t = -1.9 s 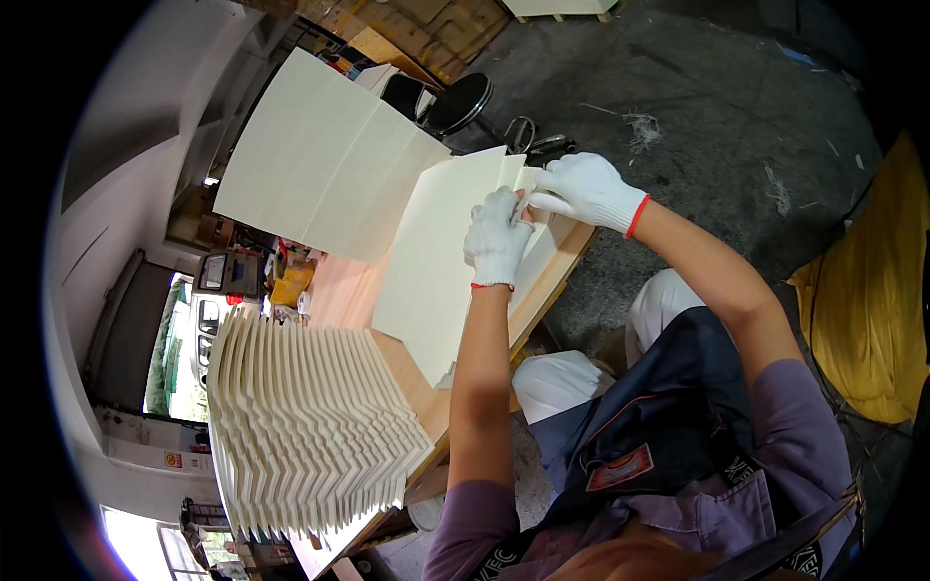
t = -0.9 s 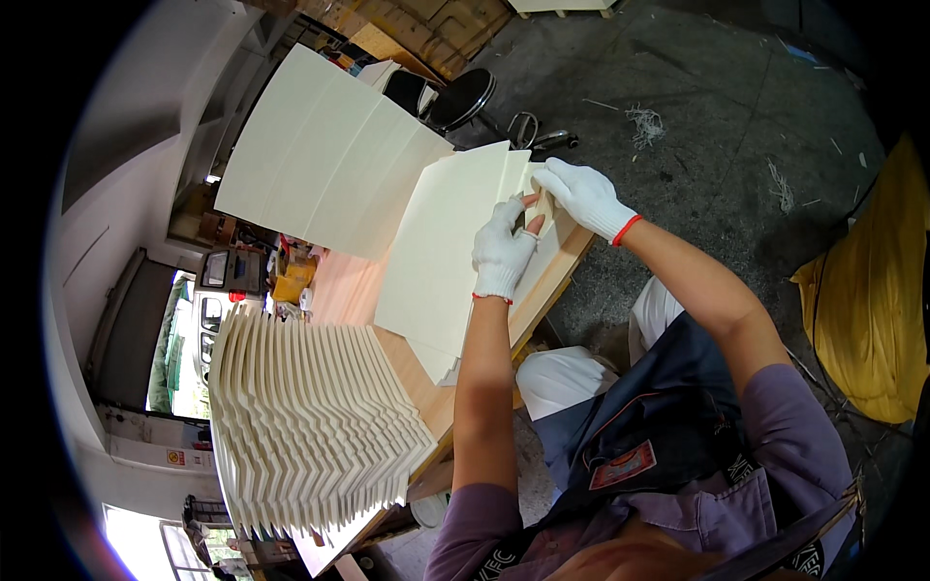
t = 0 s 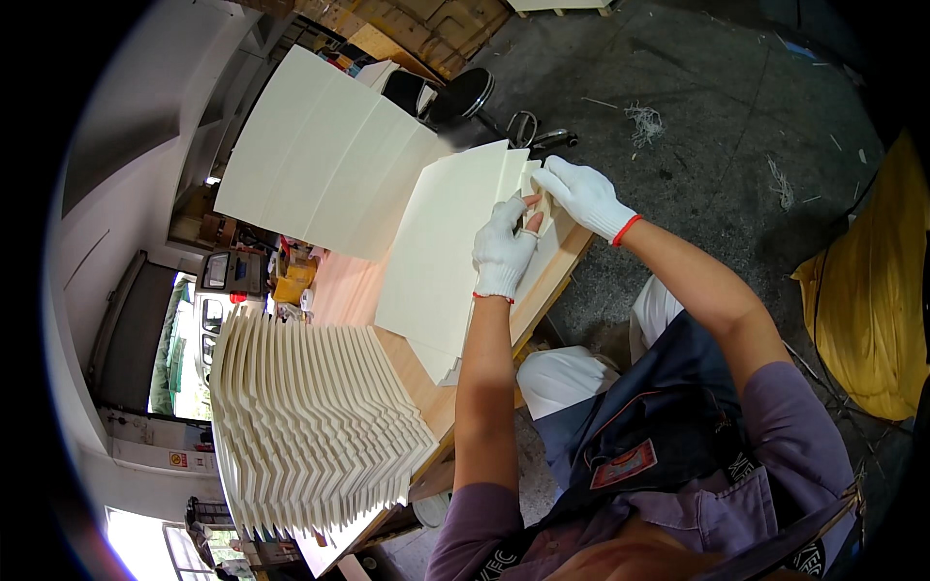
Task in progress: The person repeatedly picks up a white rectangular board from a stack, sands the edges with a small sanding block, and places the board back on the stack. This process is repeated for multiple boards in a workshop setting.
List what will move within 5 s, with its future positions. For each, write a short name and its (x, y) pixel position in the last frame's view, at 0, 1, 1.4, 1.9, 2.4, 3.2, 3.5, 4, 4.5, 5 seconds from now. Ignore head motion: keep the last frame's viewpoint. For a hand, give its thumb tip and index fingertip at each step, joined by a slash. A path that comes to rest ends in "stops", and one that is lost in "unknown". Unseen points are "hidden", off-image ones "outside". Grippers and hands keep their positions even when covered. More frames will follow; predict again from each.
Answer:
fanned bunch of white sheets: (448, 254) (441, 253) (464, 249) (547, 308) (207, 400) (211, 421) stops
left hand: (538, 218)/(532, 198) (522, 228)/(511, 198) (486, 363)/(493, 341) (518, 411)/(518, 383) (228, 520)/(223, 487) (200, 443)/(204, 436) (203, 492)/(209, 467) (502, 249)/(502, 227) (531, 218)/(532, 201) (535, 220)/(529, 199)
right hand: (540, 175)/(548, 179) (517, 183)/(503, 189) (508, 232)/(501, 229) (656, 280)/(639, 275) (521, 340)/(486, 341) (551, 330)/(529, 334) (581, 310)/(555, 317) (559, 181)/(578, 177) (533, 181)/(551, 184) (539, 174)/(554, 183)

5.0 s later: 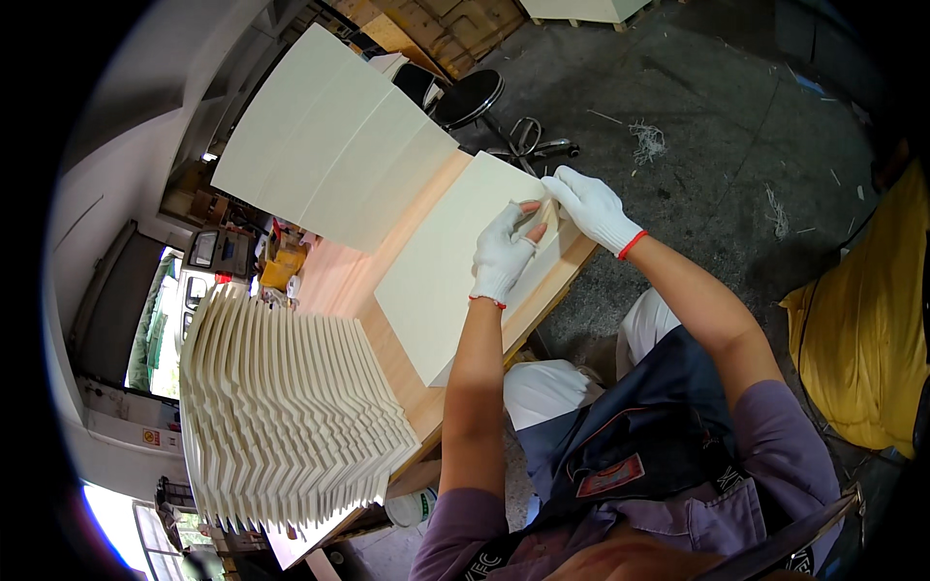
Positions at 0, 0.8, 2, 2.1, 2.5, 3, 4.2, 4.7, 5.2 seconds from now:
right hand: (548, 181)/(560, 192) (547, 184)/(557, 191) (548, 183)/(558, 190) (547, 183)/(557, 191) (561, 205)/(581, 202) (544, 193)/(551, 194) (551, 189)/(557, 194) stops

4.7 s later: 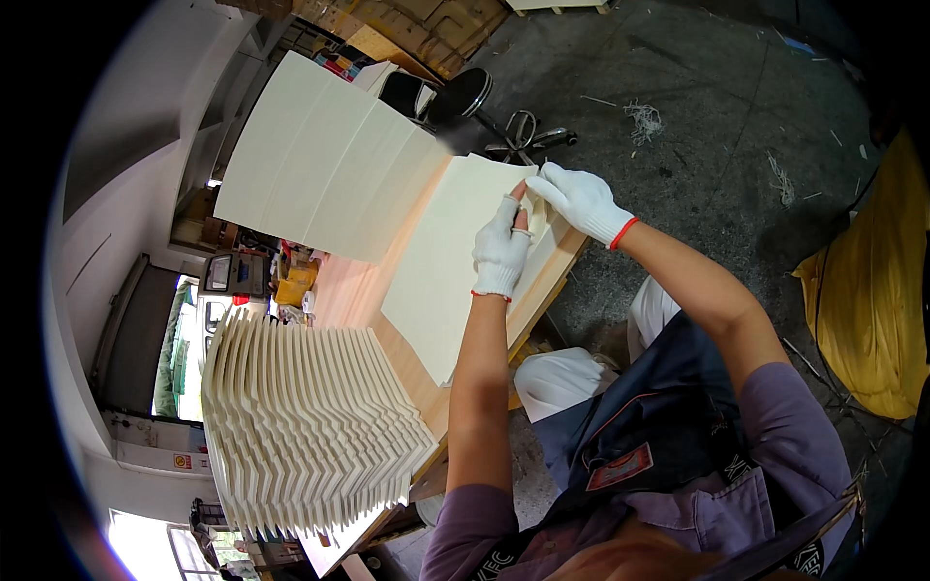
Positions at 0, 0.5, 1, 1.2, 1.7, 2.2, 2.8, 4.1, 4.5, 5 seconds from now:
right hand: (537, 183)/(546, 185) (538, 182)/(549, 185) (555, 197)/(572, 192) (546, 204)/(560, 189) (539, 183)/(543, 187) (540, 184)/(547, 188) (542, 182)/(553, 189) (550, 207)/(563, 191) (541, 185)/(541, 188) (541, 188)/(549, 191)

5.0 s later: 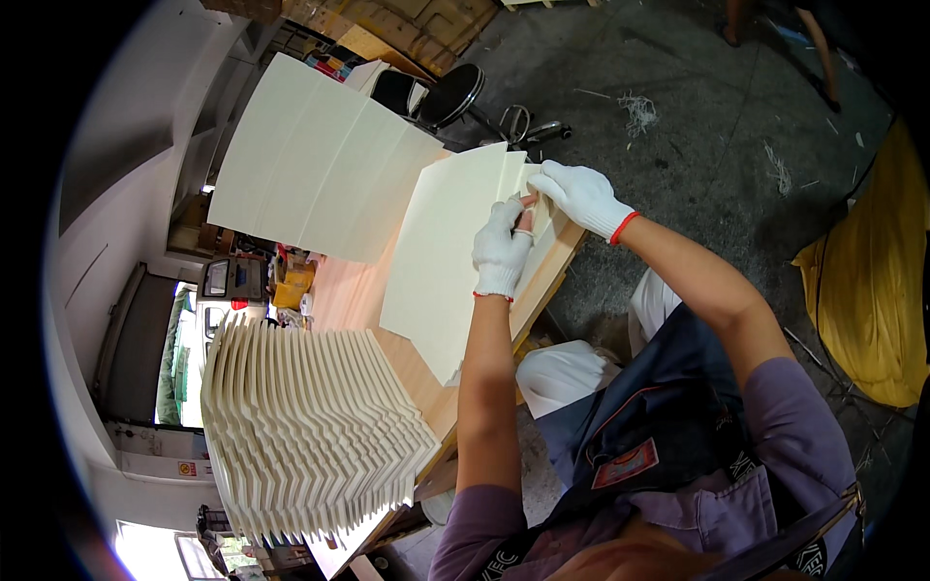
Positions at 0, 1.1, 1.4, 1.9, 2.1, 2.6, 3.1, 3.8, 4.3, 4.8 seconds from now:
fanned bunch of white sheets: (448, 254) (447, 253) (445, 257) (474, 253) (517, 276) (411, 335) (142, 441) (203, 431) stops
left hand: (535, 218)/(529, 198) (531, 218)/(523, 190) (524, 221)/(503, 187) (491, 376)/(506, 355) (478, 381)/(511, 349) (401, 461)/(384, 430) (169, 490)/(163, 482) (194, 451)/(197, 444) (257, 515)/(241, 487) (460, 355)/(417, 322)
right hand: (538, 182)/(545, 186) (537, 178)/(548, 184) (525, 185)/(522, 204) (530, 221)/(539, 228) (603, 226)/(615, 233) (561, 222)/(549, 258) (530, 318)/(505, 331) (566, 289)/(550, 305) (608, 245)/(594, 251) (583, 217)/(587, 184)

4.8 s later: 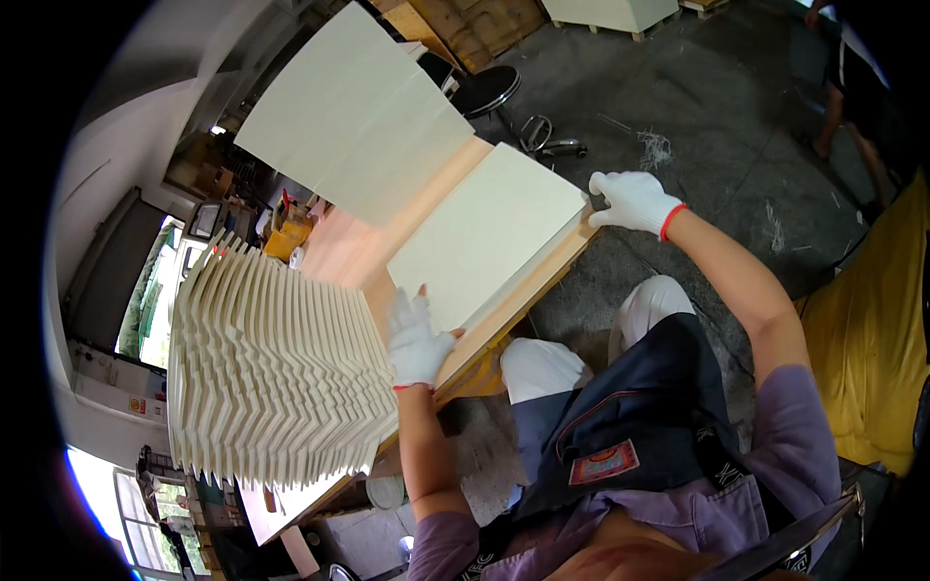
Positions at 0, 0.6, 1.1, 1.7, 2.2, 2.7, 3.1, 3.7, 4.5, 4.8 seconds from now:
left hand: (452, 328)/(418, 286) (442, 349)/(427, 322) (521, 221)/(525, 210) (544, 217)/(544, 202) (543, 213)/(539, 192) (548, 220)/(544, 197) (544, 215)/(546, 199) (544, 217)/(545, 195) (552, 223)/(547, 199) (547, 227)/(552, 195)
right hand: (595, 220)/(604, 192) (591, 204)/(596, 193) (563, 201)/(587, 197) (561, 173)/(566, 185) (559, 178)/(565, 187) (561, 176)/(567, 185) (561, 176)/(567, 185) (560, 176)/(567, 186) (560, 177)/(569, 187) (570, 193)/(591, 197)

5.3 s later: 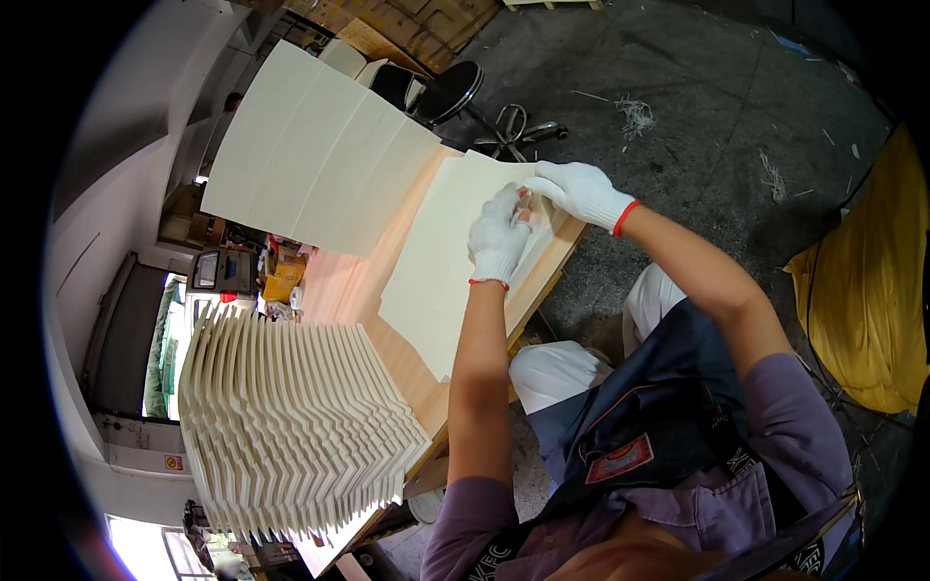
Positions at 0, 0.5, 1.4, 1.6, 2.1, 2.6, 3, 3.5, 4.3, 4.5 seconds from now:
left hand: (524, 212)/(520, 191) (531, 218)/(526, 198) (531, 218)/(528, 201) (536, 222)/(529, 201) (536, 221)/(532, 200) (534, 228)/(533, 201) (531, 214)/(526, 196) (530, 217)/(525, 198) (534, 219)/(531, 199) (539, 223)/(530, 200)
right hand: (531, 184)/(539, 187) (537, 175)/(543, 182) (539, 180)/(549, 183) (539, 179)/(548, 183) (540, 178)/(552, 184) (552, 201)/(567, 192) (537, 181)/(543, 188) stops

